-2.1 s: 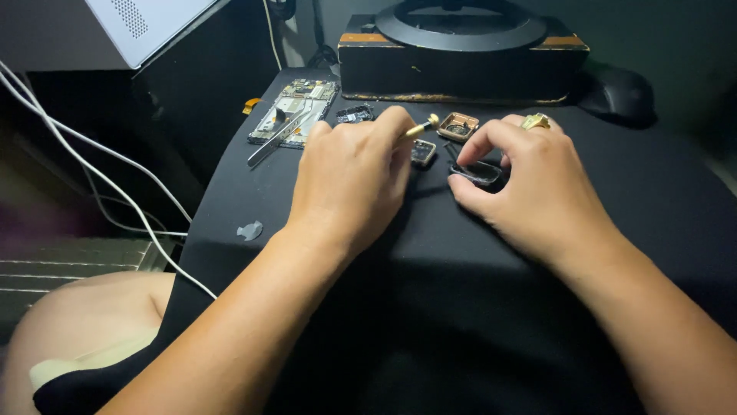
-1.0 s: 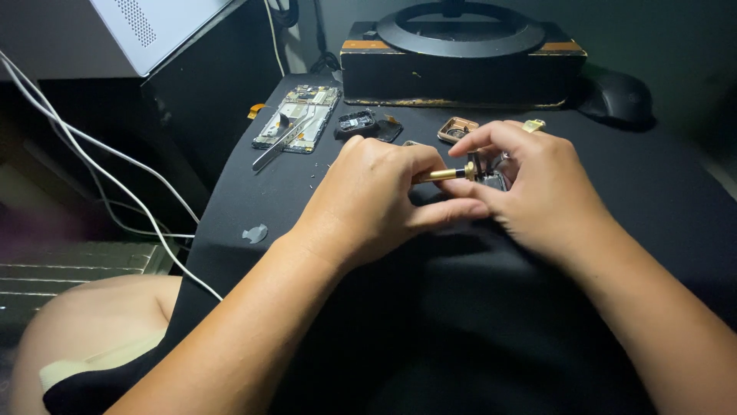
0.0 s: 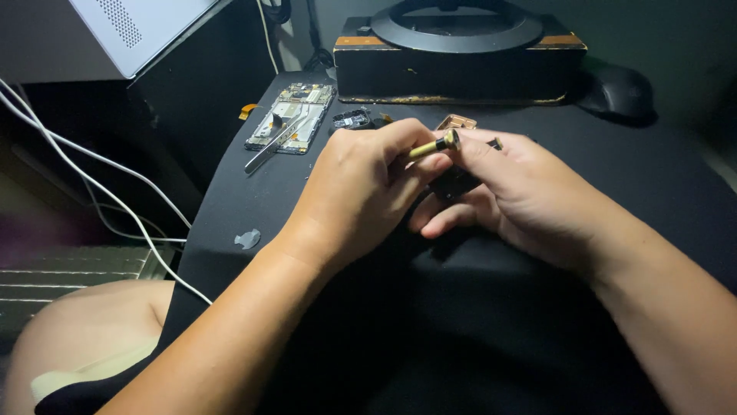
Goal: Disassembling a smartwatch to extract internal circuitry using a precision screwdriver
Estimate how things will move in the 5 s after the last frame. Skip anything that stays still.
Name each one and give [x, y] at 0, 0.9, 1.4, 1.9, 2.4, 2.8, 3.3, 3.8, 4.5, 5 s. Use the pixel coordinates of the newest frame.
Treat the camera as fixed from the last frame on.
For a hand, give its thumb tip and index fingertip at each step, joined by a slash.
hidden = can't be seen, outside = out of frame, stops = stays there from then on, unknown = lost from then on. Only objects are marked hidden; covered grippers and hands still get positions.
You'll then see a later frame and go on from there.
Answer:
gold precision screwdriver: [412, 153] [361, 94] [215, 129] [243, 138] [292, 95] [364, 120] stops
black smartwatch body with ribbon cable: [456, 179] [468, 160] [471, 160] [469, 164] [472, 165] [475, 173] [484, 156] [483, 158] [485, 161] [488, 162]
left hand: [440, 159]/[426, 167] [380, 104]/[399, 126] [233, 116]/[233, 120] [265, 135]/[251, 133] [310, 87]/[275, 71] [368, 102]/[336, 86] [367, 102]/[336, 90] [367, 101]/[337, 85] stops
right hand: [448, 140]/[414, 172] [475, 126]/[427, 126] [478, 130]/[438, 124] [473, 135]/[441, 126] [472, 127]/[444, 128] [455, 138]/[450, 130] [434, 162]/[433, 135] [432, 156]/[431, 150] [431, 156]/[438, 158] [433, 154]/[436, 159]

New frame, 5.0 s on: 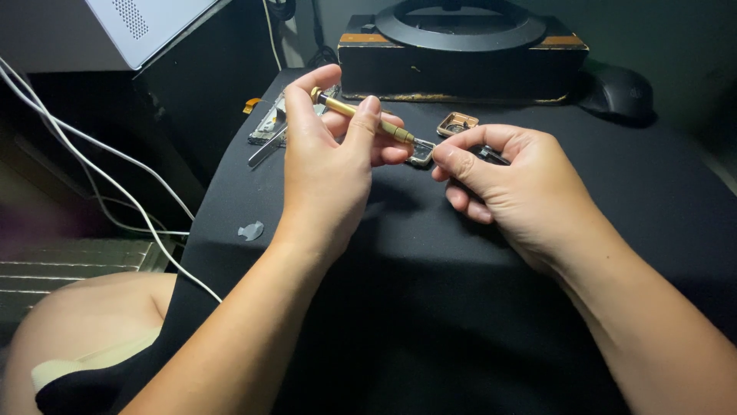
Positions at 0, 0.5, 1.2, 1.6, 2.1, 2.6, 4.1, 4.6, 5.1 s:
gold precision screwdriver: [365, 118] [367, 117] [369, 117] [358, 116] [354, 113] [354, 114] [410, 103] [411, 106] [415, 107]
left hand: [369, 100]/[344, 80] [375, 101]/[345, 79] [378, 102]/[347, 80] [361, 96]/[332, 81] [354, 93]/[325, 80] [354, 94]/[325, 81] [430, 97]/[391, 55] [431, 101]/[399, 62] [436, 103]/[404, 63]
right hand: [435, 151]/[439, 155] [430, 151]/[439, 156] [431, 155]/[439, 160] [468, 174]/[454, 127] [474, 163]/[456, 123] [482, 170]/[463, 121] [479, 137]/[429, 124] [478, 137]/[429, 126] [471, 141]/[428, 130]

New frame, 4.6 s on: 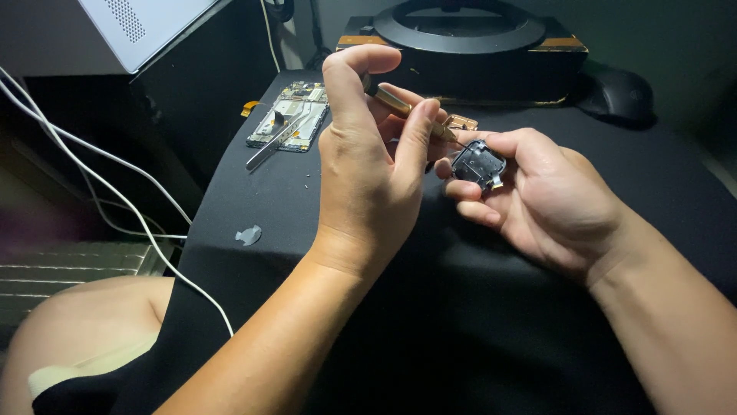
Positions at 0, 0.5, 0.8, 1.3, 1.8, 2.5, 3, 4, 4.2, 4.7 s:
gold precision screwdriver: [409, 111] [413, 112] [420, 135] [432, 138] [436, 139] [435, 140] [416, 128] [440, 138] stops
left hand: [429, 106]/[397, 67] [433, 108]/[401, 68] [429, 98]/[417, 115] [436, 99]/[422, 102] [417, 124]/[425, 110] [437, 107]/[425, 118] [441, 112]/[431, 112] [430, 117]/[436, 102] [417, 129]/[440, 96] [438, 118]/[442, 93]
right hand: [476, 141]/[428, 130] [469, 145]/[426, 134] [470, 142]/[435, 141] [468, 143]/[438, 141] [469, 146]/[440, 143] [468, 143]/[433, 140] [468, 143]/[440, 142] [471, 145]/[438, 147] [471, 146]/[440, 151] [468, 149]/[433, 150]

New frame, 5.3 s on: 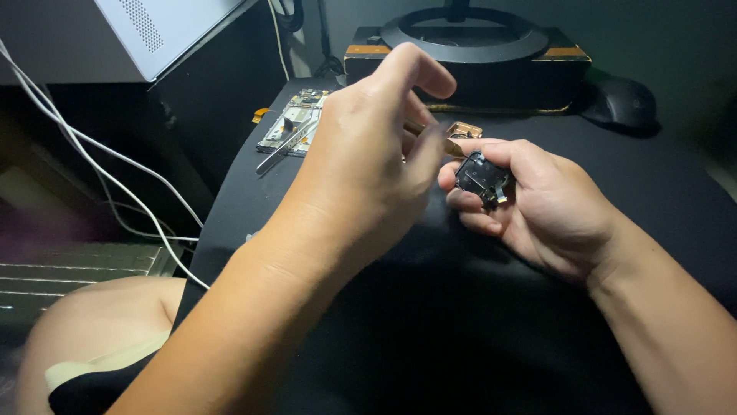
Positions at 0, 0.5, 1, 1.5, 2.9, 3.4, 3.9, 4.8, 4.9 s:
gold precision screwdriver: [424, 135] [422, 136] [413, 138] [252, 158] [368, 157] [366, 163] stops
black smartwatch body with ribbon cable: [483, 179] [482, 179] [484, 180] [484, 178] [500, 164] [494, 169] [489, 170] stops
left hand: [438, 132]/[446, 96] [438, 128]/[442, 102] [433, 141]/[441, 109] [249, 148]/[244, 137] [360, 144]/[356, 128] [358, 149]/[357, 129] stops
right hand: [470, 155]/[444, 164] [468, 150]/[445, 156] [474, 156]/[430, 150] [471, 166]/[449, 149] [445, 169]/[439, 145] [438, 172]/[435, 166] [435, 176]/[435, 175] [433, 175]/[434, 182] [434, 175]/[433, 181]

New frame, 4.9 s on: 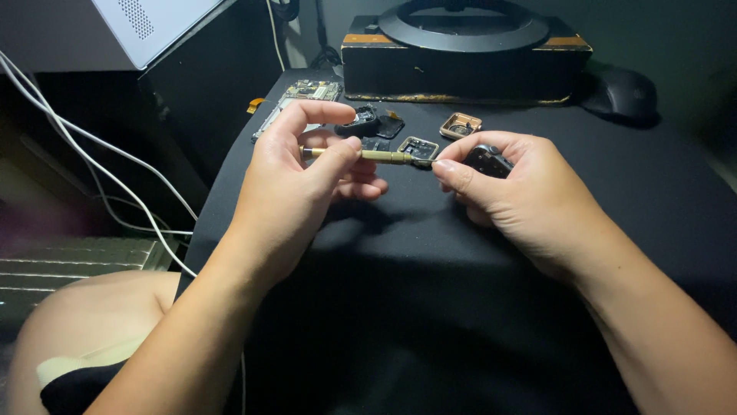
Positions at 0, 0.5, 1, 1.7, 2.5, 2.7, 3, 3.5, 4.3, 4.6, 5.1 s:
gold precision screwdriver: [364, 154] [365, 156] [361, 134] [413, 134] [416, 136] [417, 134] [420, 135] [429, 132] hidden hidden hidden
left hand: [357, 143]/[353, 119] [357, 144]/[355, 121] [364, 115]/[358, 107] [428, 138]/[433, 123] [431, 140]/[435, 114] [438, 145]/[439, 114] [440, 147]/[442, 112] [459, 139]/[452, 105] [428, 117]/[449, 90] [445, 111]/[453, 82] [446, 112]/[450, 89]
right hand: [435, 166]/[434, 172] [435, 166]/[437, 171] [514, 110]/[455, 134] [501, 120]/[453, 142] [490, 128]/[451, 144] [492, 124]/[451, 143] [485, 129]/[455, 141] [494, 124]/[456, 143] [496, 120]/[463, 141] [493, 133]/[468, 153] [499, 124]/[470, 149]

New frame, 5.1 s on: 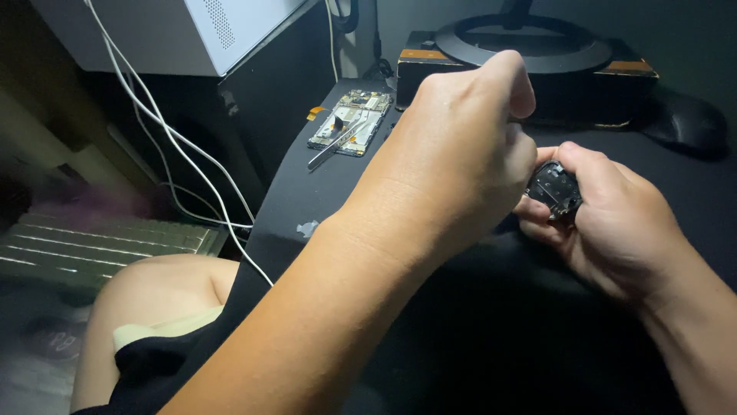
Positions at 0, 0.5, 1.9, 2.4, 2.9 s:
gold precision screwdriver: hidden hidden [525, 159] [513, 157] [509, 161]
left hand: [511, 136]/[516, 114] [508, 128]/[511, 118] [517, 118]/[526, 111] [504, 137]/[525, 110] [507, 132]/[511, 123]
right hand: [556, 148]/[524, 171] [551, 154]/[523, 171] [536, 159]/[508, 185] [542, 154]/[500, 171] [522, 156]/[499, 180]

